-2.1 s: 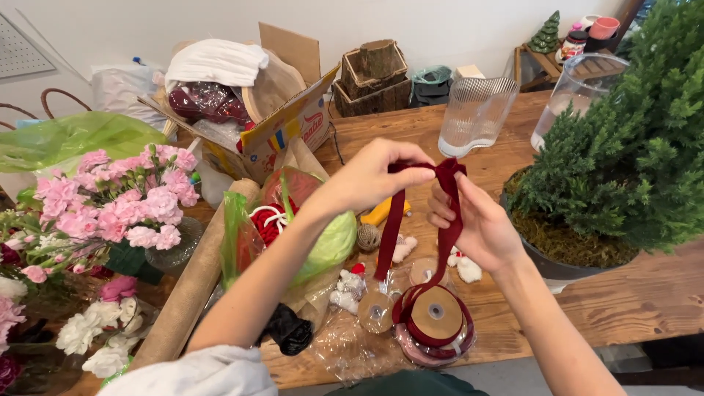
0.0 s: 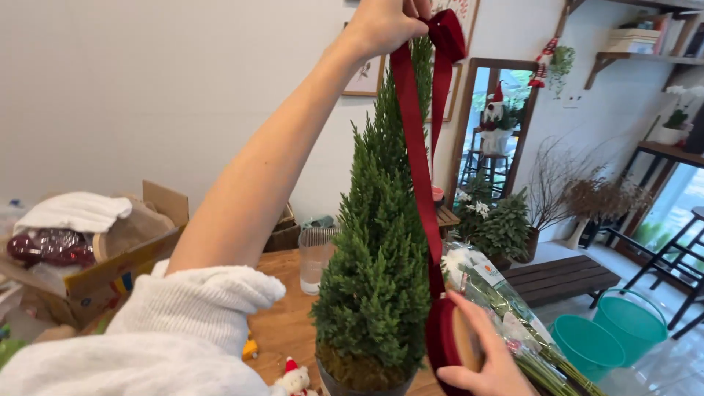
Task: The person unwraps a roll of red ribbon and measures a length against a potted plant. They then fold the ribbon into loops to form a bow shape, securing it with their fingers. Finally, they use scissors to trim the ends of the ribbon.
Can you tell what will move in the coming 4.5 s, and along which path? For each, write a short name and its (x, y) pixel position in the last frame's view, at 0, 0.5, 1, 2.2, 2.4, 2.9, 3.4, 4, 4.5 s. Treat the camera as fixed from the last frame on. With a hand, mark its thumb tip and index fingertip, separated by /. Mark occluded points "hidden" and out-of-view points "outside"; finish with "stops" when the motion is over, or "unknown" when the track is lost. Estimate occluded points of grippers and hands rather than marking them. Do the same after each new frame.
dark red velvet ribbon: (436, 31) (354, 86) (258, 150) outside outside (105, 342) (180, 317) (145, 263) (154, 288)
spool of dark red ribbon: (454, 343) (441, 368) outside outside stops
right hand: (440, 367)/(448, 295) (424, 381)/(430, 315) outside (267, 359)/(276, 346) outside (194, 359)/(190, 345) (211, 294)/(212, 317) (166, 286)/(167, 292) (190, 293)/(195, 309)

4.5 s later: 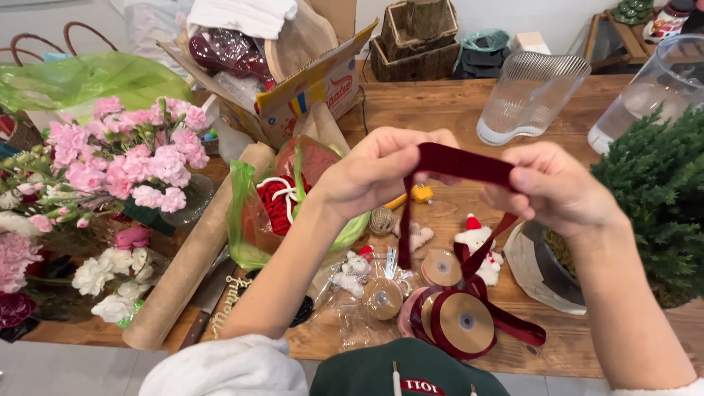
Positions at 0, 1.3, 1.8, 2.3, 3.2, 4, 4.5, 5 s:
dark red velvet ribbon: (465, 165) (450, 214) (413, 189) (444, 237) (457, 254) (436, 228) (442, 243) (432, 240)
left hand: (420, 158)/(447, 171) (417, 173)/(427, 192) (405, 170)/(418, 181) (439, 238)/(453, 235) (441, 253)/(451, 259) (438, 218)/(448, 219) (436, 236)/(452, 245) (436, 224)/(434, 248)
right hand: (513, 179)/(506, 200) (512, 191)/(503, 198) (473, 237)/(459, 240) (465, 228)/(464, 240) (469, 209)/(454, 214) (439, 231)/(433, 238) (441, 255)/(434, 250) (451, 255)/(444, 251)

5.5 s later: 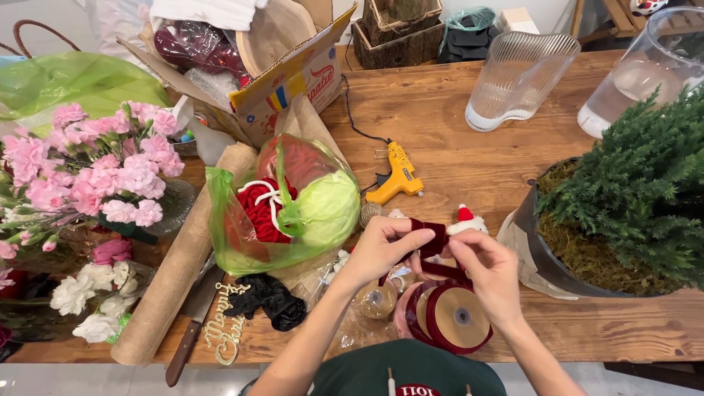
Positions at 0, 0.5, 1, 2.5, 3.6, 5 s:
dark red velvet ribbon: (432, 238) (434, 235) (435, 231) (430, 235) (430, 229) (409, 240)
left hand: (429, 236)/(433, 244) (429, 236)/(434, 230) (432, 227)/(437, 234) (406, 219)/(407, 216) (410, 197)/(426, 213) (403, 235)/(404, 203)
right hand: (454, 242)/(449, 241) (454, 237)/(445, 242) (449, 226)/(451, 242) (461, 224)/(464, 236) (429, 232)/(413, 248) (419, 257)/(426, 273)

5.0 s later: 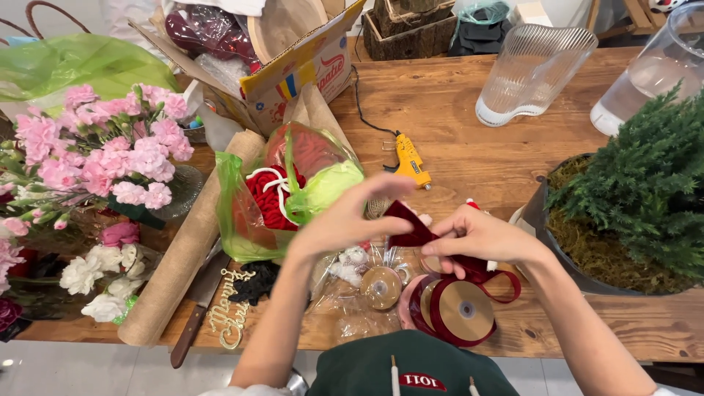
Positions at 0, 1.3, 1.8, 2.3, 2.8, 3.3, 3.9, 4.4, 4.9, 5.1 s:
dark red velvet ribbon: (418, 231) (427, 225) (438, 232) (443, 254) (433, 245) (427, 249) (441, 227) (424, 267) (447, 201) (438, 197)
left hand: (412, 226)/(414, 194) (402, 215)/(397, 203) (402, 221)/(397, 210) (400, 245)/(394, 251) (384, 235)/(368, 252) (371, 216)/(360, 235) (409, 174)/(438, 201) (432, 244)/(441, 240) (427, 198)/(423, 171) (442, 211)/(438, 199)
right hand: (428, 248)/(434, 265) (482, 219)/(450, 225) (479, 227)/(481, 247) (480, 233)/(485, 257) (482, 219)/(489, 245) (484, 247)/(483, 267) (439, 224)/(426, 231) (424, 261)/(413, 275) (447, 197)/(452, 190) (454, 195)/(442, 201)

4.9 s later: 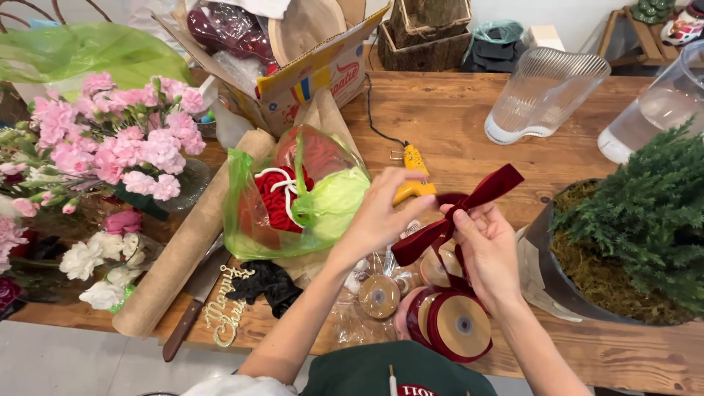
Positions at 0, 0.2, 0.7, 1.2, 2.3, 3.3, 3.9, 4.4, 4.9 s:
dark red velvet ribbon: (455, 215) (448, 210) (454, 196) (466, 178) (406, 246) (443, 243) (461, 260) (449, 231) (461, 208)
left hand: (437, 210)/(434, 183) (451, 223)/(448, 212) (446, 205)/(452, 213) (466, 183)/(466, 183) (401, 246)/(416, 220) (438, 248)/(438, 231) (430, 270)/(436, 263) (429, 242)/(429, 237) (385, 205)/(398, 206)
right hand: (456, 211)/(461, 204) (463, 209)/(451, 214) (479, 202)/(445, 216) (462, 207)/(450, 226) (423, 272)/(409, 247) (448, 248)/(471, 271) (457, 268)/(456, 268) (462, 258)/(450, 233) (493, 199)/(466, 188)

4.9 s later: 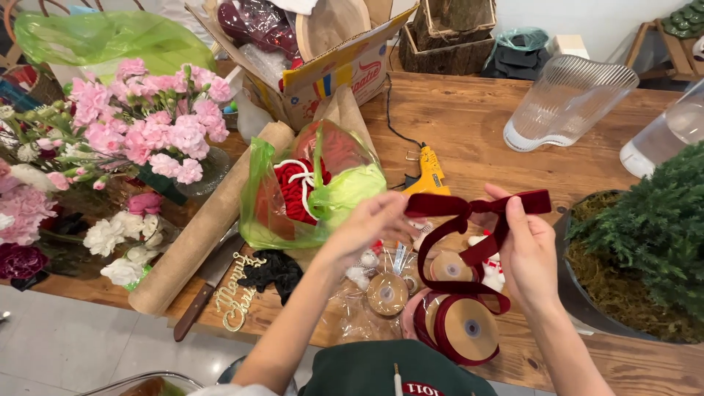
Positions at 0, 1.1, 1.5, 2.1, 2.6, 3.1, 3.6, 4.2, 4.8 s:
dark red velvet ribbon: (480, 207) (460, 212) (463, 216) (471, 218) (468, 212) (476, 212) (462, 217) (469, 221) (468, 225)
left hand: (404, 199)/(416, 202) (453, 226)/(453, 205) (457, 229)/(456, 215) (462, 228)/(458, 214) (458, 221)/(458, 212) (464, 221)/(464, 218) (453, 223)/(451, 210) (461, 227)/(466, 217) (456, 228)/(456, 222)
right hand: (514, 199)/(486, 187) (506, 219)/(494, 187) (508, 214)/(497, 187) (478, 210)/(472, 202) (471, 205)/(473, 198) (487, 194)/(477, 217) (469, 216)/(459, 212) (476, 220)/(471, 233) (474, 231)/(478, 233)

